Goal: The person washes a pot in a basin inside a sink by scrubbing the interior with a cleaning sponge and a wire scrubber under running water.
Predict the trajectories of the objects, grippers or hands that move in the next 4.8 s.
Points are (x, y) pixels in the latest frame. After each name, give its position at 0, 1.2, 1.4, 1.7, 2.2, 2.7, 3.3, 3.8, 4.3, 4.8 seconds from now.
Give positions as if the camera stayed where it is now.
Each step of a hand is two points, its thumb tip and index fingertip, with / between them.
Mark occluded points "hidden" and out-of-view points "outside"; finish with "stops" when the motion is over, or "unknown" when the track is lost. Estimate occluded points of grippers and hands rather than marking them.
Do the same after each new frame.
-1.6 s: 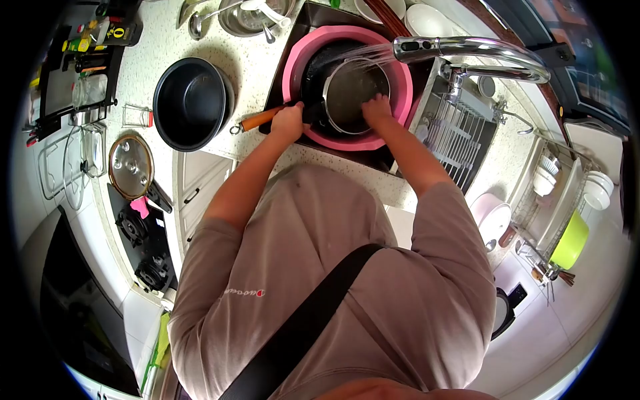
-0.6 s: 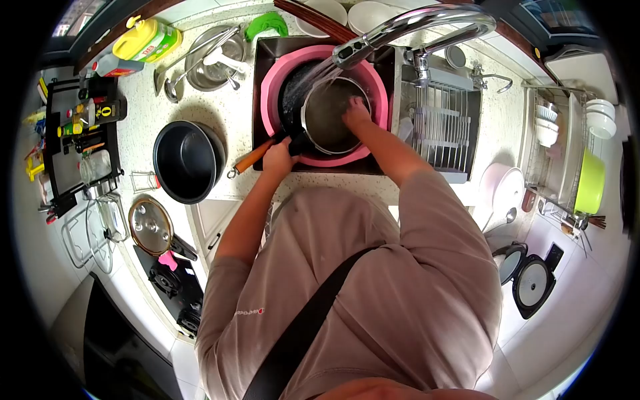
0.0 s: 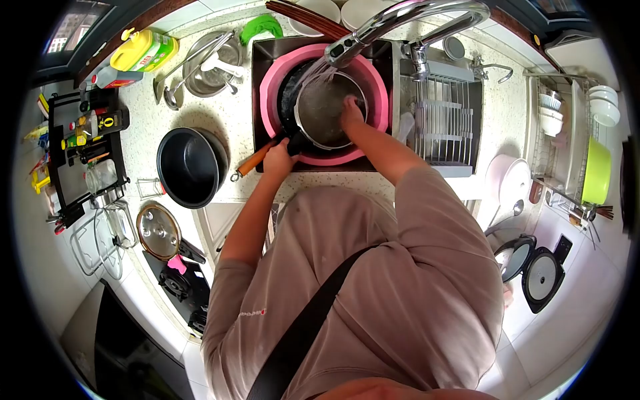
right hand: (345, 123)/(351, 115) (309, 133)/(307, 131) (322, 145)/(322, 141) (297, 106)/(293, 109) (298, 119)/(297, 118) (306, 123)/(303, 120) (316, 139)/(313, 137) (318, 107)/(317, 104) (299, 130)/(295, 129) (293, 97)/(290, 94)

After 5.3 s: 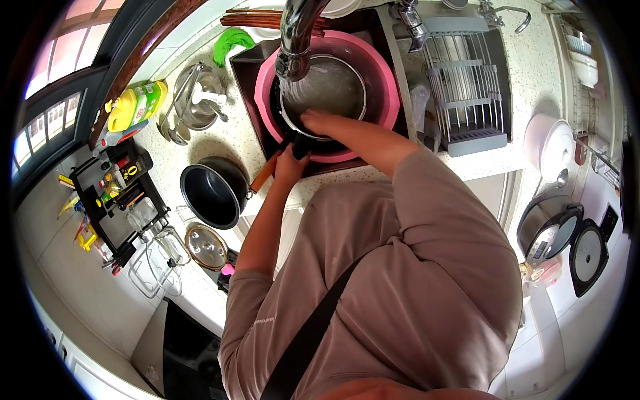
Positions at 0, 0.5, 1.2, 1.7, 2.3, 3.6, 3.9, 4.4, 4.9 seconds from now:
right hand: (304, 122)/(305, 123) (316, 123)/(317, 123) (340, 128)/(344, 122) (346, 97)/(343, 84) (351, 97)/(344, 84) (350, 129)/(351, 128) (351, 113)/(350, 105) (352, 92)/(340, 76) (350, 93)/(342, 79)

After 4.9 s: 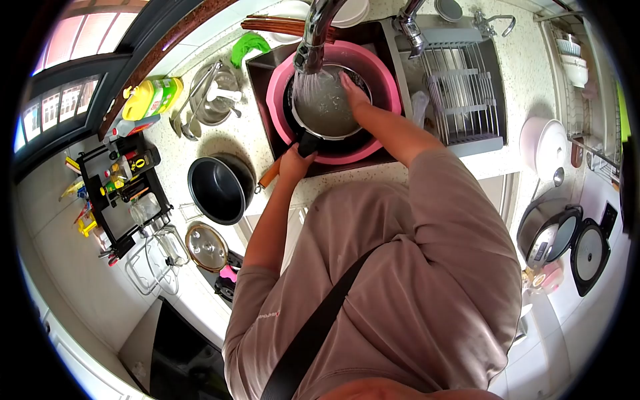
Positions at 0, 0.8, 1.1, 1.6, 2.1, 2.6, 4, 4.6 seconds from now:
steel wire scrubber: hidden hidden hidden hidden hidden hidden (388, 57) (307, 126)
right hand: (355, 99)/(348, 86) (316, 121)/(316, 129) (313, 130)/(317, 134) (341, 137)/(341, 135) (323, 130)/(323, 131) (306, 132)/(310, 118) (388, 52)/(398, 45) (310, 136)/(308, 118)

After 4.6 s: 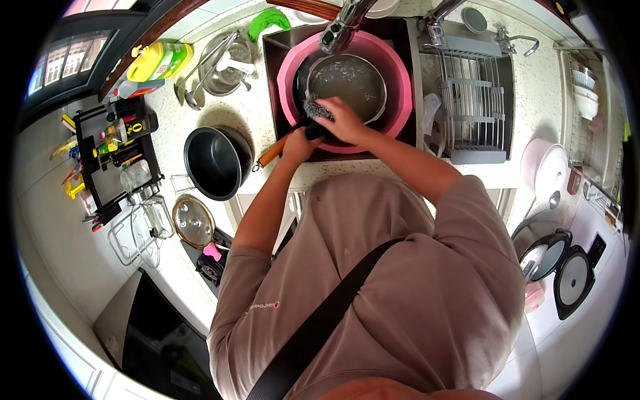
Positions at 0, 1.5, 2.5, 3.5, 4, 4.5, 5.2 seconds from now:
steel wire scrubber: (317, 109) (315, 92) (326, 113) (312, 80) (319, 106) (325, 115) (319, 102)
right hand: (319, 119)/(319, 101) (307, 89)/(307, 89) (313, 108)/(313, 108) (310, 64)/(311, 66) (307, 94)/(305, 95) (312, 103)/(311, 103) (314, 89)/(309, 92)

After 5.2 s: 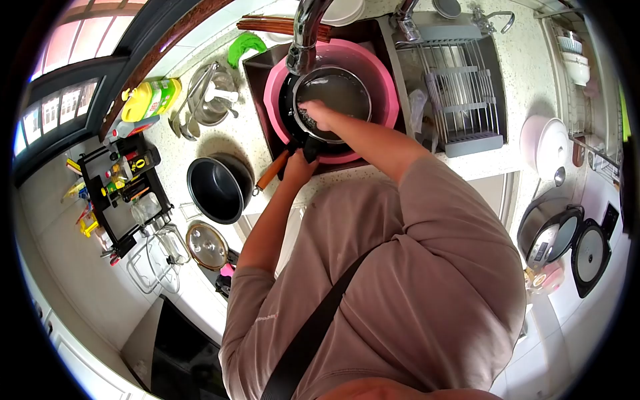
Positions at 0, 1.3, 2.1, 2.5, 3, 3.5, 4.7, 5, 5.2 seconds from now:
steel wire scrubber: (307, 117) hidden (327, 131) (309, 125) hidden hidden (355, 133) (319, 128) (354, 132)
left hand: (318, 158)/(305, 154) (316, 158)/(307, 156) (318, 158)/(309, 157) (316, 156)/(308, 156) (317, 157)/(308, 155) (318, 158)/(309, 154) (323, 158)/(314, 158) stops
right hand: (300, 105)/(297, 108) (321, 132)/(322, 131) (315, 121)/(315, 126) (306, 129)/(312, 129) (321, 129)/(323, 132) (336, 133)/(338, 131) (358, 136)/(350, 130) (327, 136)/(324, 128) (355, 133)/(351, 129)

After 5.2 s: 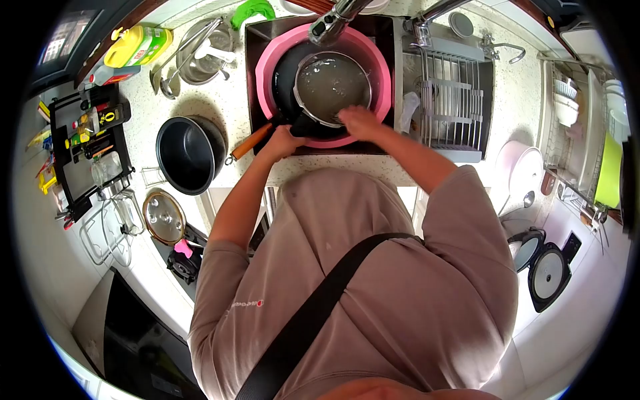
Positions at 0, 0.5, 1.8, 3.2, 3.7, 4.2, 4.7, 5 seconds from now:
right hand: (343, 120)/(339, 117) (347, 118)/(345, 114) (351, 106)/(352, 98) (352, 118)/(352, 114) (355, 110)/(356, 107) (328, 118)/(328, 120) (333, 124)/(332, 124) (307, 98)/(301, 103)

